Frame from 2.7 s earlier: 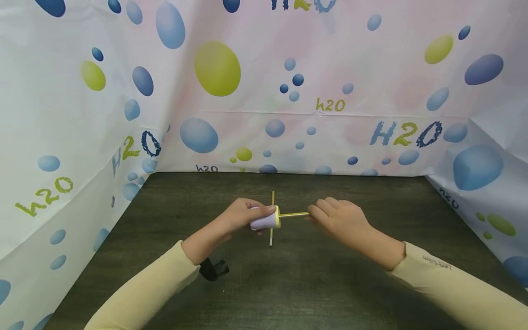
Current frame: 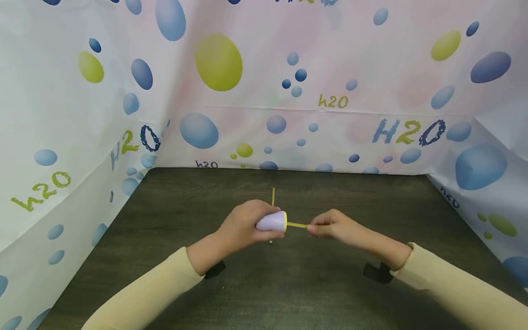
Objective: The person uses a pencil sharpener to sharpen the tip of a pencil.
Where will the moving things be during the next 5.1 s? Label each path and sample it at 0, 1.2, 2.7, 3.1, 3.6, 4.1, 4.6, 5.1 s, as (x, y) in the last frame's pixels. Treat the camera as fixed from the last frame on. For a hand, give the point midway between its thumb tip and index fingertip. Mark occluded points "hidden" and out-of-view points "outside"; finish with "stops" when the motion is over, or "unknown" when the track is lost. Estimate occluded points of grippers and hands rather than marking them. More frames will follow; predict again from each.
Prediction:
lavender pencil sharpener with yellow cap: (271, 222) (271, 232) (269, 223) (270, 222) (269, 228) stops
yellow striped pencil: hidden (306, 237) (308, 217) (308, 225) (306, 235) (305, 223) (309, 231) (306, 220)

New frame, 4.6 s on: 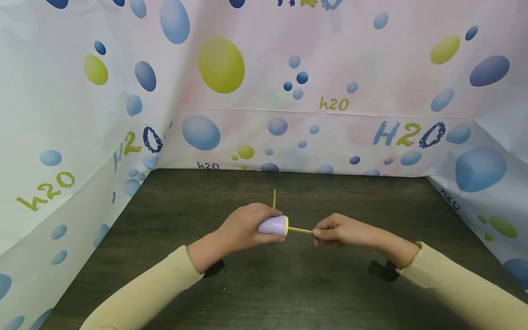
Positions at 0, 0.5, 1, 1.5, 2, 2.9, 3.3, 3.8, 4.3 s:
yellow striped pencil: (310, 232) (307, 221) (309, 238) (305, 213) (310, 232) (307, 219) stops
left hand: (281, 229) (277, 223) (280, 234) (275, 217) (283, 233) (280, 226) (278, 223) (281, 226) (278, 223)
right hand: (314, 239) (318, 220) (319, 246) (312, 213) (314, 245) (311, 227) (309, 226) (315, 224) (310, 224)

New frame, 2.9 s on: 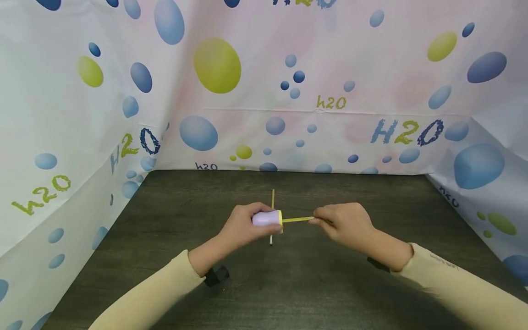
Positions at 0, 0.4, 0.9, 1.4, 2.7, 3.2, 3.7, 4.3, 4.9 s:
lavender pencil sharpener with yellow cap: (267, 219) (266, 219) (270, 222) (267, 219) (271, 233) (275, 235) (265, 218) (271, 228) (264, 224)
yellow striped pencil: (305, 219) (303, 221) (307, 220) (305, 220) (309, 226) (311, 239) (303, 213) (308, 231) (303, 218)
left hand: (278, 227) (276, 223) (279, 226) (276, 223) (279, 229) (282, 235) (274, 215) (280, 231) (273, 219)
right hand: (309, 226) (307, 226) (313, 224) (308, 224) (314, 222) (315, 246) (311, 213) (313, 237) (314, 214)

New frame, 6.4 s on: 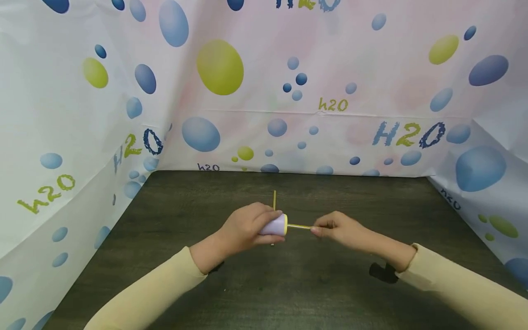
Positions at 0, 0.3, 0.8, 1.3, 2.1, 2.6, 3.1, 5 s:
yellow striped pencil: (309, 227) (309, 230) (307, 221) (308, 229) (306, 233) (302, 218) hidden (309, 226)
left hand: (282, 230) (282, 230) (279, 223) (281, 228) (279, 231) (274, 220) (280, 232) (283, 229)
right hand: (312, 238) (312, 237) (314, 221) (312, 236) (314, 240) (310, 218) unknown

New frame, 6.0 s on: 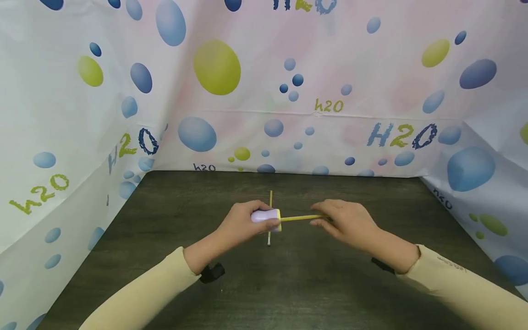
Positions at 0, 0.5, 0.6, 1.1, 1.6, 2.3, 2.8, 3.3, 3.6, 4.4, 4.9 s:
lavender pencil sharpener with yellow cap: (266, 218) (269, 226) (270, 229) (266, 218) (250, 208) (248, 207) (237, 209) (232, 214) (230, 221) (232, 216) (235, 215)
yellow striped pencil: (304, 217) (306, 233) (307, 236) (306, 222) (313, 215) (319, 215) (321, 217) (322, 216) (322, 216) (325, 206) (315, 203)
left hand: (277, 223) (278, 230) (277, 233) (275, 224) (262, 211) (258, 210) (245, 212) (238, 217) (236, 224) (238, 219) (241, 217)
right hand: (308, 221) (311, 241) (315, 244) (309, 226) (323, 221) (328, 220) (329, 223) (331, 227) (331, 225) (320, 208) (313, 204)

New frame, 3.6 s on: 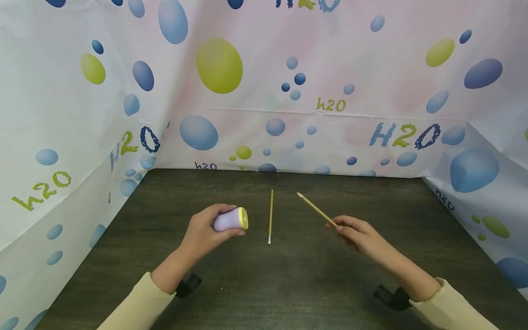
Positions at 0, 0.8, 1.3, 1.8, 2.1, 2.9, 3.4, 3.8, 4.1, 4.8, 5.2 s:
yellow striped pencil: (323, 215) (326, 206) (316, 203) (311, 205) (312, 209) (310, 216) stops
right hand: (331, 225) (321, 207) (314, 204) (310, 207) (310, 211) (308, 217) (308, 218) (307, 218) (307, 219) (307, 220) (307, 216)

